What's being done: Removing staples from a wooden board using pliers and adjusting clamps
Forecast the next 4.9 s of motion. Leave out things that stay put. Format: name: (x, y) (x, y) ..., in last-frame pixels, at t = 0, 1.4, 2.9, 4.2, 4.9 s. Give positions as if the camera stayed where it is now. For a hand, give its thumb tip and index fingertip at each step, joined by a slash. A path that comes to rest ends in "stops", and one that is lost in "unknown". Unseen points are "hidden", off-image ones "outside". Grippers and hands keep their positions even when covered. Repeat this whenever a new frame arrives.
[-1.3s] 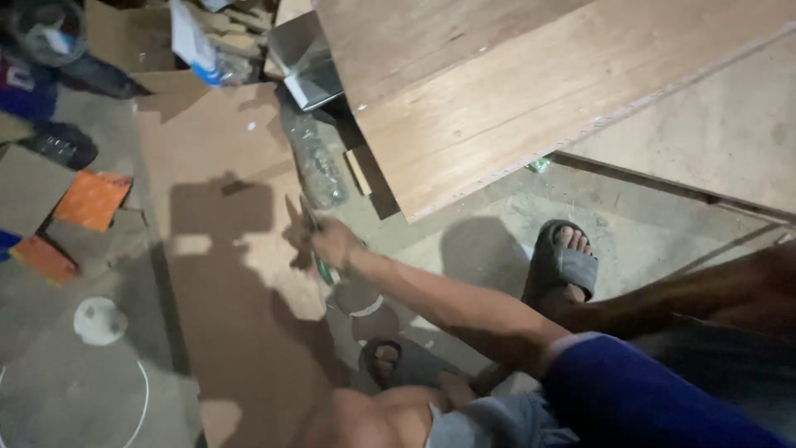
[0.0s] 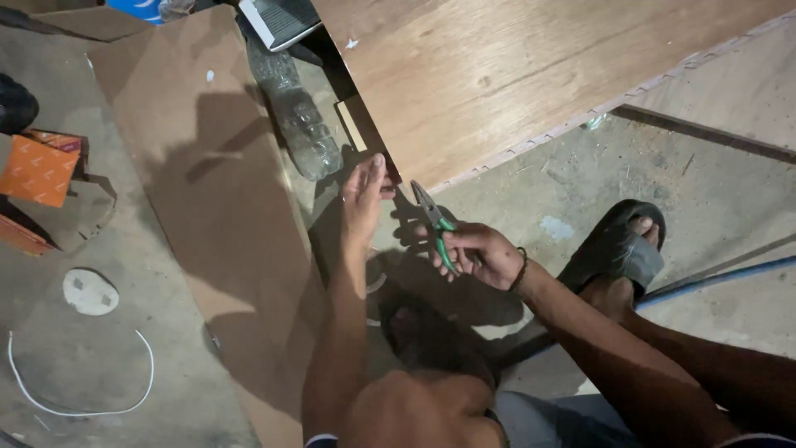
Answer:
green-handled needle-nose pliers: (437, 224) (425, 205) (426, 250) (474, 222) (469, 221)
joined plywood boards with stapled edge: (510, 56) (439, 77) (420, 77) stops
left hand: (380, 158)/(384, 159) (360, 71)/(359, 102) (454, 246)/(454, 226) (459, 240)/(456, 232) (463, 222)/(467, 225)
right hand: (439, 232)/(435, 245) (444, 212)/(441, 188) (434, 266)/(448, 261) (492, 241)/(475, 251) (476, 237)/(484, 255)

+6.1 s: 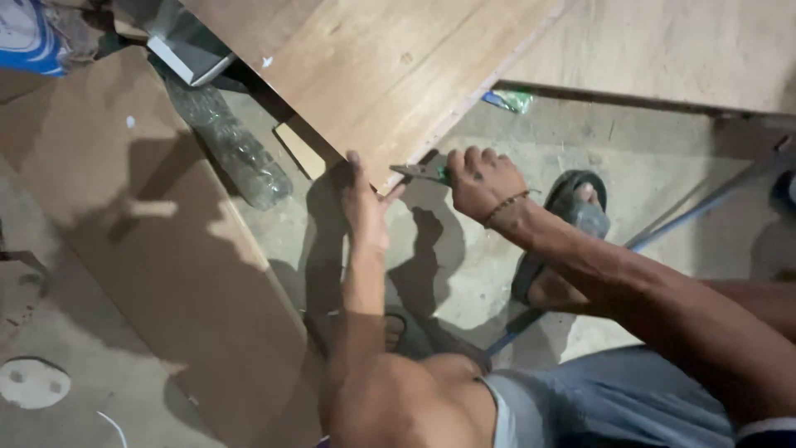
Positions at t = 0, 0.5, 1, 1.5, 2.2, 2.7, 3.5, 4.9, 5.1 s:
green-handled needle-nose pliers: (433, 174) (453, 197) (436, 205) (477, 209) (463, 184) (464, 187) (461, 188) (452, 179) (443, 180)
joined plywood boards with stapled edge: (367, 44) (386, 22) stops
left hand: (371, 149)/(375, 176) (458, 160)/(468, 179) (477, 188)/(479, 195) (480, 191)/(495, 187) (467, 178)/(475, 196) (467, 181)/(468, 206) (466, 178)/(474, 199) (486, 167)/(475, 184) (476, 171)/(480, 173)
right hand: (456, 181)/(462, 170) (479, 229)/(472, 213) (443, 254)/(449, 239) (493, 226)/(494, 242) (482, 199)/(483, 211) (474, 210)/(493, 223) (470, 199)/(476, 214) (454, 209)/(445, 205) (444, 216)/(445, 198)

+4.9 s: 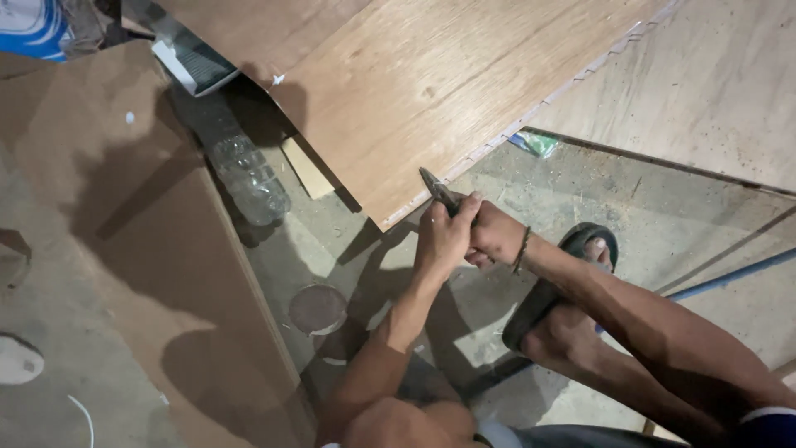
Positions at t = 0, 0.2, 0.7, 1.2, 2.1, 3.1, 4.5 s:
green-handled needle-nose pliers: (449, 202) (440, 203) (441, 220) (428, 266) (495, 316) (452, 211) (438, 196)
joined plywood boards with stapled edge: (379, 50) (379, 50) (379, 50) (379, 50) (379, 50) (379, 50) (372, 27)
left hand: (485, 195)/(473, 208) (474, 199)/(478, 199) (445, 186)/(465, 190) (432, 263)/(440, 210) (482, 314)/(477, 314) (353, 298)/(351, 270) (345, 164)/(353, 161)
right hand: (448, 233)/(440, 227) (438, 239)/(441, 219) (442, 258)/(460, 222) (438, 283)/(454, 272) (528, 323)/(504, 321) (448, 222)/(468, 244) (427, 231)/(449, 236)

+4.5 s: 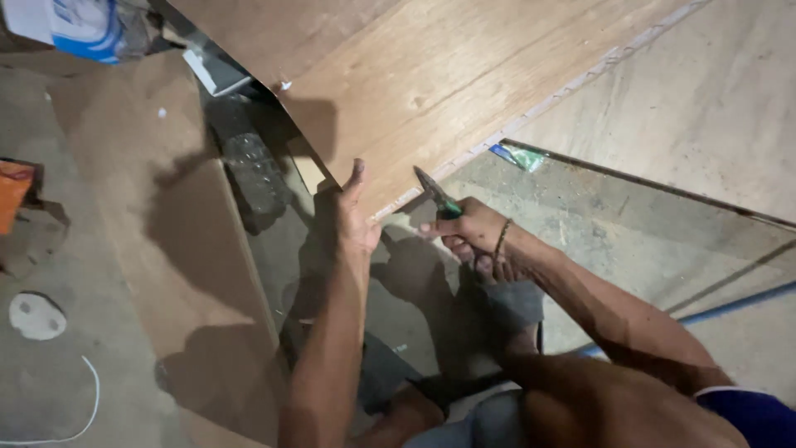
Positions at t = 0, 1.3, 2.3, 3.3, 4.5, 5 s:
green-handled needle-nose pliers: (445, 204) (548, 207) (523, 155) (501, 156) (520, 172) (514, 158)
joined plywood boards with stapled edge: (392, 44) outside outside outside outside outside
left hand: (361, 168)/(370, 166) (425, 132)/(427, 139) (400, 137)/(398, 154) (394, 151)/(391, 162) (384, 141)/(386, 153) (373, 150)/(367, 162)
right hand: (432, 236)/(453, 243) (530, 223)/(545, 236) (520, 162)/(506, 187) (523, 162)/(535, 166) (522, 184)/(507, 187) (510, 168)/(515, 188)

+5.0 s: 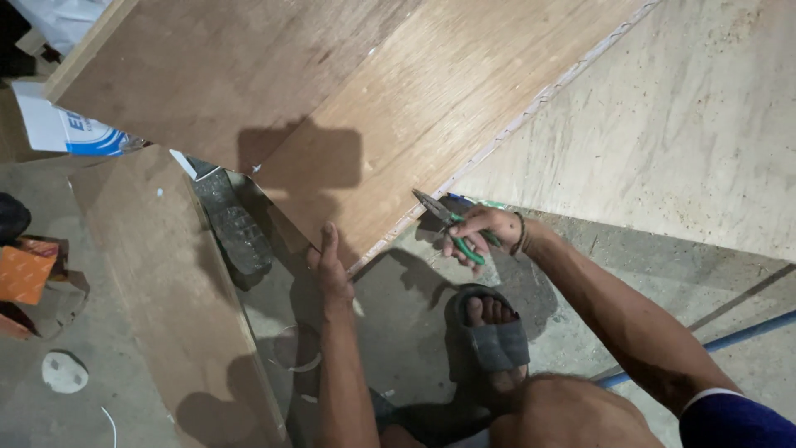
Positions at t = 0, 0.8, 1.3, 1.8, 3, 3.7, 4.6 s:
green-handled needle-nose pliers: (453, 221) (445, 210) (443, 227) (458, 205) (444, 225) (450, 218) (451, 228)
joined plywood boards with stapled edge: (354, 81) (347, 74) (347, 77) (337, 89) (341, 109) (334, 96) (321, 112)
left hand: (326, 224)/(331, 230) (329, 214)/(334, 226) (332, 212)/(344, 223) (333, 209)/(337, 215) (323, 215)/(330, 225) (324, 216)/(324, 226) (327, 205)/(327, 213)
right hand: (450, 231)/(457, 250) (437, 233)/(455, 244) (438, 246)/(454, 236) (453, 229)/(464, 207) (440, 222)/(434, 250) (438, 237)/(452, 253) (442, 233)/(445, 260)

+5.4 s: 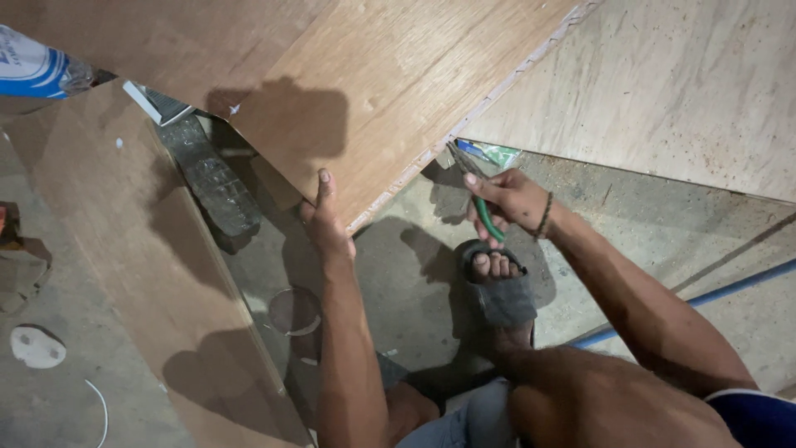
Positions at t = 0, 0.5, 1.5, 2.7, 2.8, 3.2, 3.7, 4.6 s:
green-handled needle-nose pliers: (476, 180) (478, 233) (463, 181) (451, 160) (451, 159) (438, 152) (456, 175) (449, 153)
joined plywood boards with stapled edge: (323, 50) (328, 57) (328, 57) (311, 62) (311, 59) (312, 41) (319, 35) (316, 44)
left hand: (325, 163)/(325, 170) (442, 217)/(452, 189) (392, 265)/(389, 267) (323, 178)/(323, 174) (322, 176)/(324, 178) (318, 179)/(321, 184) (326, 172)/(325, 172) (324, 173)/(326, 178)
right hand: (468, 180)/(472, 216) (480, 246)/(472, 264) (463, 194)/(459, 206) (439, 178)/(454, 195) (440, 191)/(456, 201) (449, 175)/(461, 171) (455, 191)/(455, 199) (445, 165)/(449, 180)

